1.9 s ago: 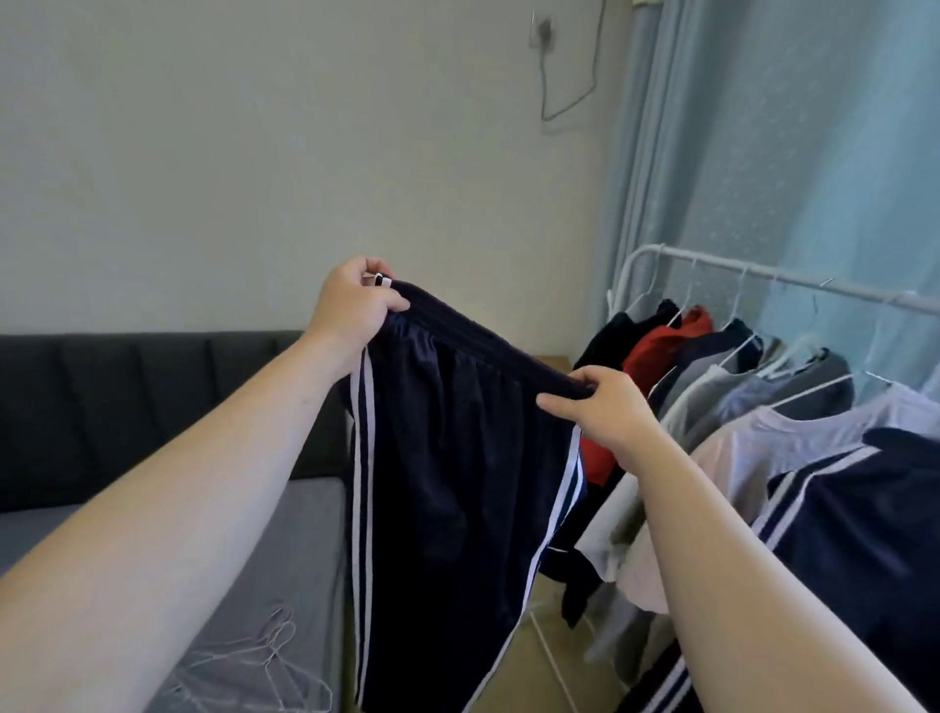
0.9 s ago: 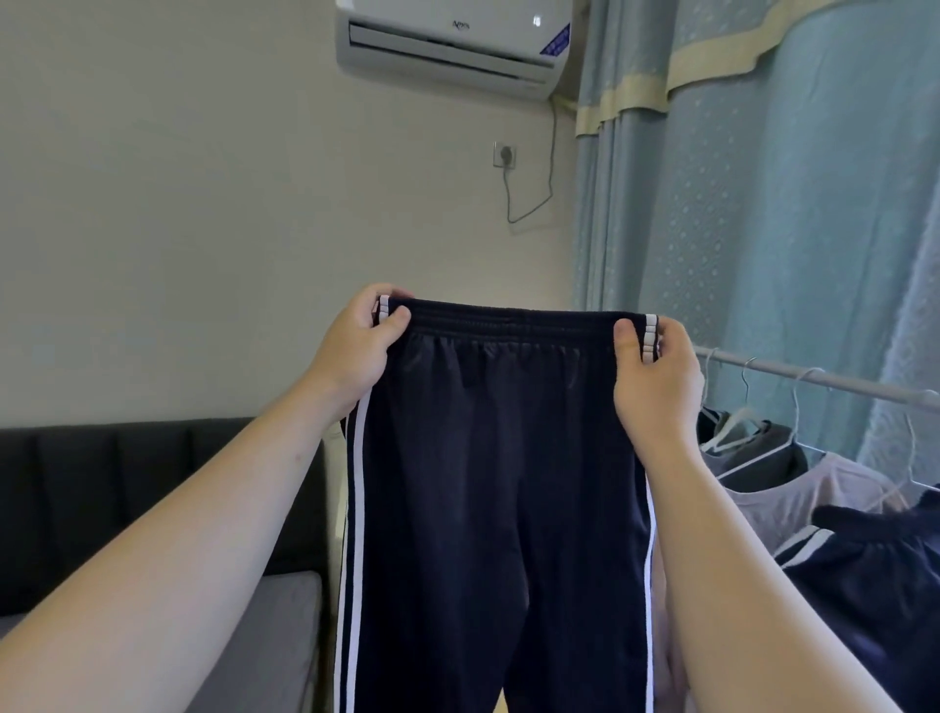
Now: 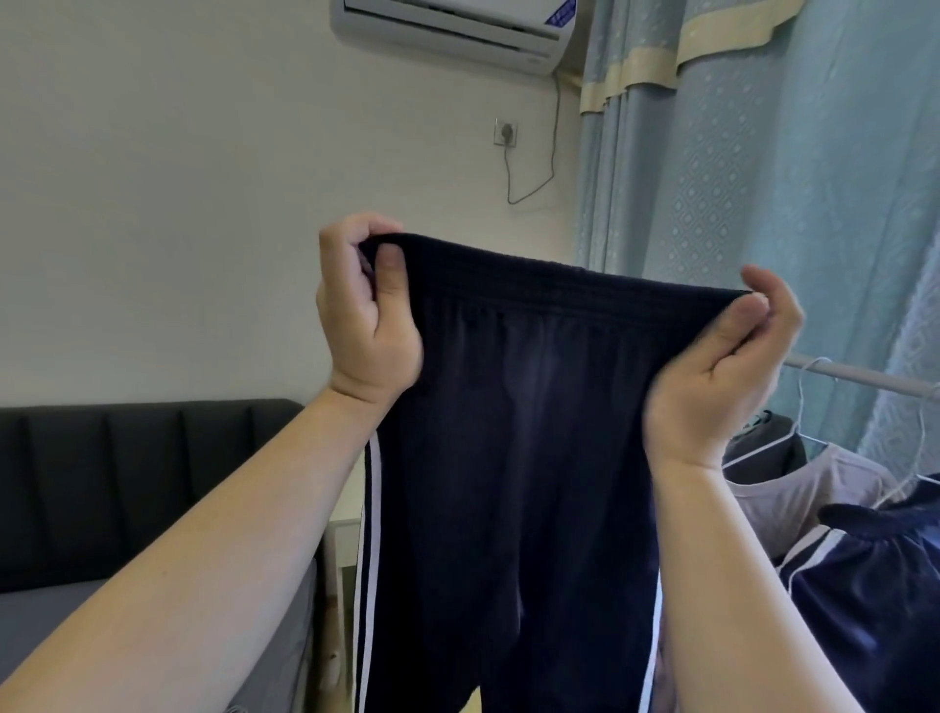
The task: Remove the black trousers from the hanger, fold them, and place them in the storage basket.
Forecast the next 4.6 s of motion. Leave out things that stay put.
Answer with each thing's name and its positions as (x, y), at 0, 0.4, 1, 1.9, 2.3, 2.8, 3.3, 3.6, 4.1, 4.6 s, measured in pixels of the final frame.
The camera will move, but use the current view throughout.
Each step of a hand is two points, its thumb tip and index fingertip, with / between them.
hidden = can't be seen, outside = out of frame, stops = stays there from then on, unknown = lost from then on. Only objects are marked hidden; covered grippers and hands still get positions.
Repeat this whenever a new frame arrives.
dark trousers with white side stripes: (521, 485) (552, 501) (528, 517) (436, 560) (438, 564) (442, 561) (461, 553) (477, 546) (453, 590) (264, 619)
left hand: (381, 248)/(391, 228) (549, 277)/(546, 258) (527, 307)/(521, 328) (502, 352)/(504, 382) (478, 349)/(460, 386) (480, 350)/(470, 395) (477, 331)/(448, 369) (488, 336)/(478, 343) (426, 412)/(424, 395) (245, 454)/(236, 448)

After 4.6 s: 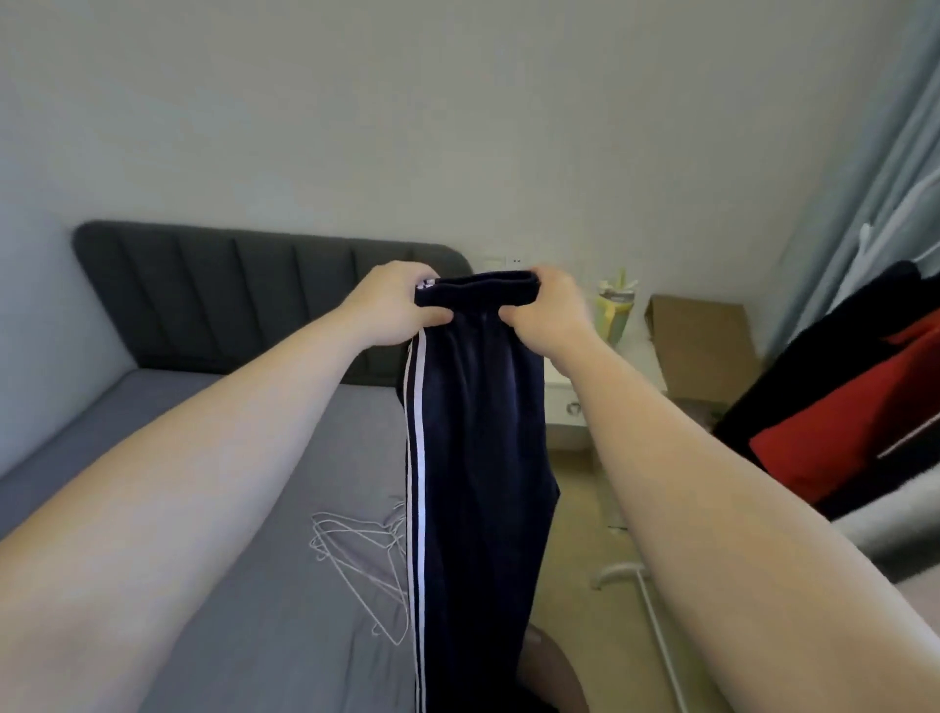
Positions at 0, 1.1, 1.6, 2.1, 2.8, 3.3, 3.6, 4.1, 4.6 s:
dark trousers with white side stripes: (477, 500) (343, 655) outside outside outside outside outside (366, 701) outside
left hand: (454, 315)/(443, 306) outside outside outside (333, 700)/(335, 678) (346, 666)/(342, 633) (339, 681)/(343, 655) (343, 605)/(343, 592) outside
right hand: (508, 311)/(507, 288) outside outside outside (371, 690)/(375, 664) (376, 658)/(402, 619) (371, 672)/(382, 639) (382, 607)/(383, 588) outside

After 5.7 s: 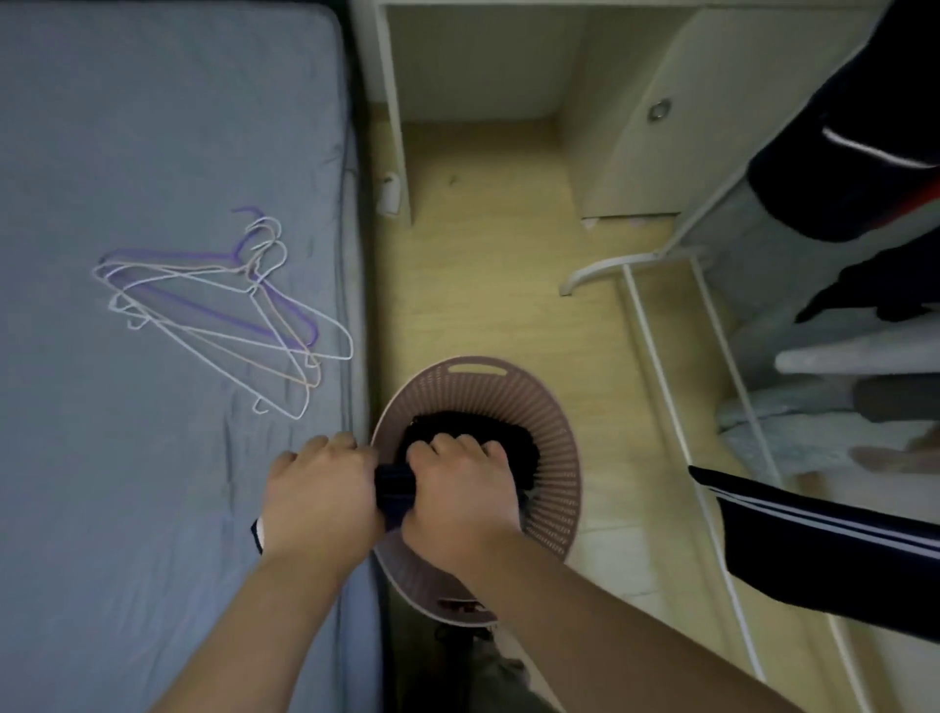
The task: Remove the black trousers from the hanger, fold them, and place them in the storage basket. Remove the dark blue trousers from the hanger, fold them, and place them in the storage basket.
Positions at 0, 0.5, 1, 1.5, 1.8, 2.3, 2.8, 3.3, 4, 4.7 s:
dark trousers with white side stripes: (394, 492) (489, 503) (481, 459) (474, 462) (474, 467) (467, 484) (505, 488) stops
left hand: (368, 542)/(359, 508) (459, 542)/(463, 510) (444, 492)/(455, 458) (432, 533)/(453, 513) (465, 518)/(468, 506) (442, 508)/(458, 435) (503, 494)/(509, 490) unknown
right hand: (410, 512)/(417, 474) (509, 566)/(506, 517) (505, 474)/(498, 434) (493, 538)/(477, 506) (473, 540)/(474, 523) (484, 532)/(489, 461) (586, 506)/(575, 513) unknown

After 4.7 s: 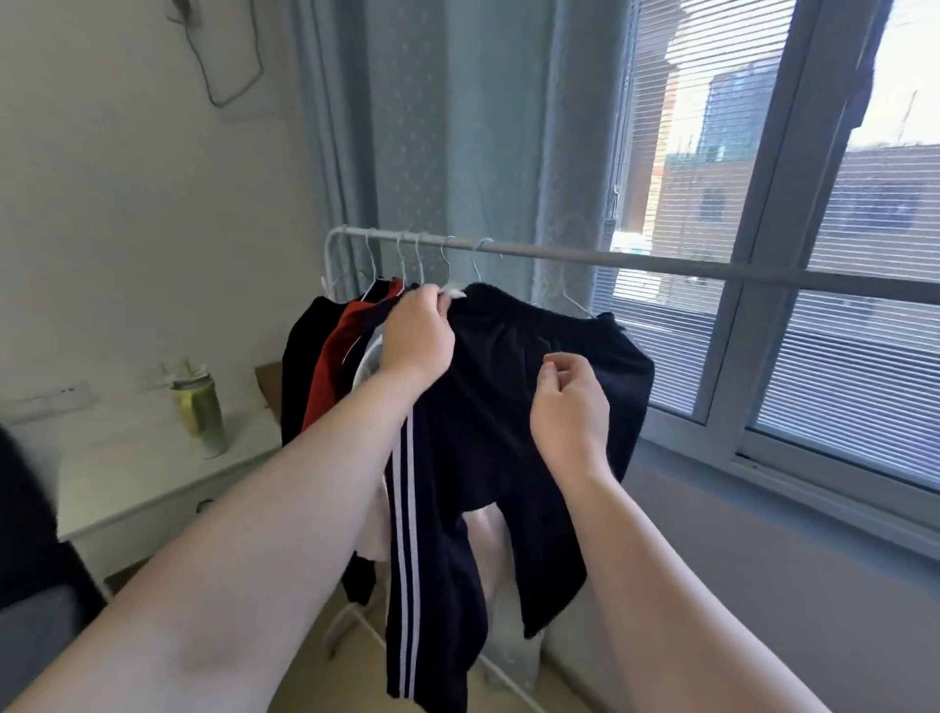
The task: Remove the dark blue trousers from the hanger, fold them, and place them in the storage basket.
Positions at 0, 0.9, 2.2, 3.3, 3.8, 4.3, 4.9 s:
navy trousers with white side stripes: (492, 426) (366, 604) (295, 666) outside outside outside outside
white wire hanger: (566, 297) (523, 479) (327, 459) (27, 620) outside outside outside
left hand: (440, 292)/(438, 309) (366, 304)/(374, 358) (291, 438)/(270, 464) outside outside outside outside
right hand: (553, 362)/(545, 355) (394, 423)/(369, 428) (315, 384)/(336, 440) (53, 594)/(78, 545) outside outside outside

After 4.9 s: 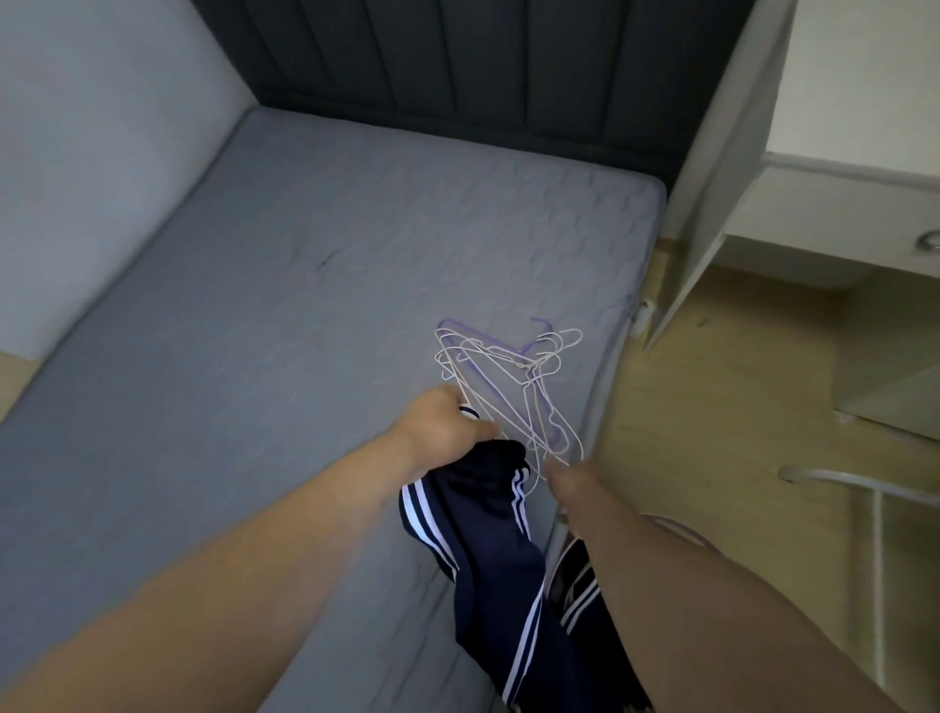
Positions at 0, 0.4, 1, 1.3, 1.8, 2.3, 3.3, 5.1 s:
navy trousers with white side stripes: (496, 573) (499, 609) outside hidden hidden hidden hidden hidden
left hand: (496, 425)/(481, 419) (524, 482)/(506, 454) unknown
right hand: (543, 466)/(565, 450) (514, 490)/(497, 457) outside unknown

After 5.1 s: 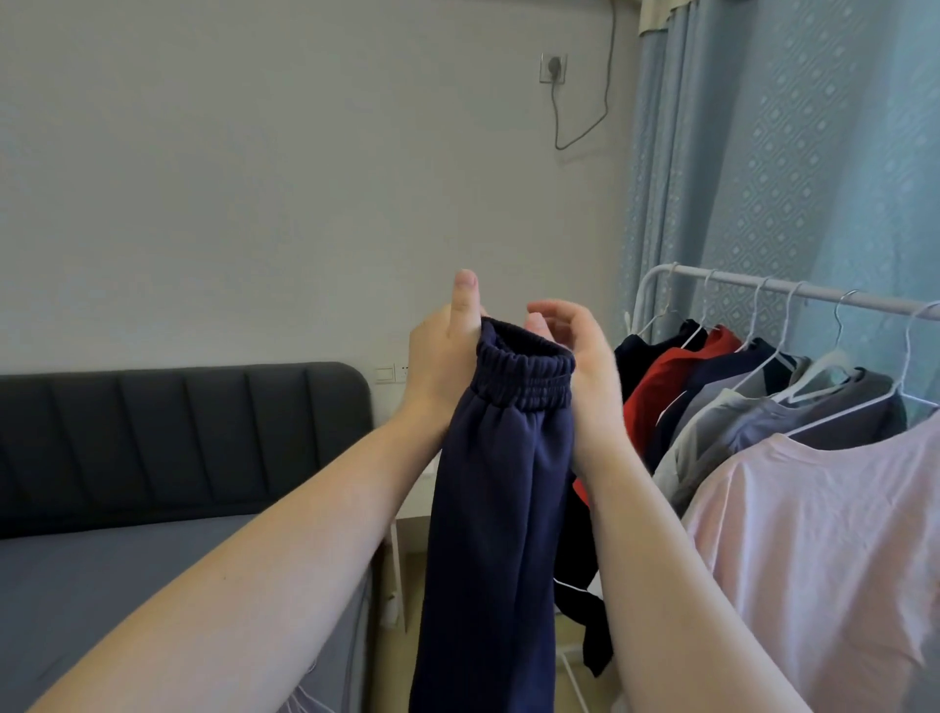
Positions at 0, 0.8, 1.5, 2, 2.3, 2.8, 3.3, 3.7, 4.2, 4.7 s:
navy trousers with white side stripes: (496, 529) (448, 569) (447, 560) (458, 553) (404, 558) (305, 590) (184, 617) (50, 571) (19, 692) outside
left hand: (458, 268)/(474, 344) (519, 343)/(487, 384) (453, 311)/(451, 377) (460, 372)/(410, 346) (394, 374)/(338, 368) (261, 428)/(266, 402) (134, 460)/(129, 446) (12, 431)/(1, 408) outside outside
right hand: (530, 316)/(527, 305) (473, 489)/(522, 464) (435, 437)/(484, 440) (488, 390)/(506, 327) (432, 375)/(414, 341) (340, 398)/(327, 380) (199, 430)/(186, 411) (92, 416)/(81, 386) (53, 640)/(29, 615) outside

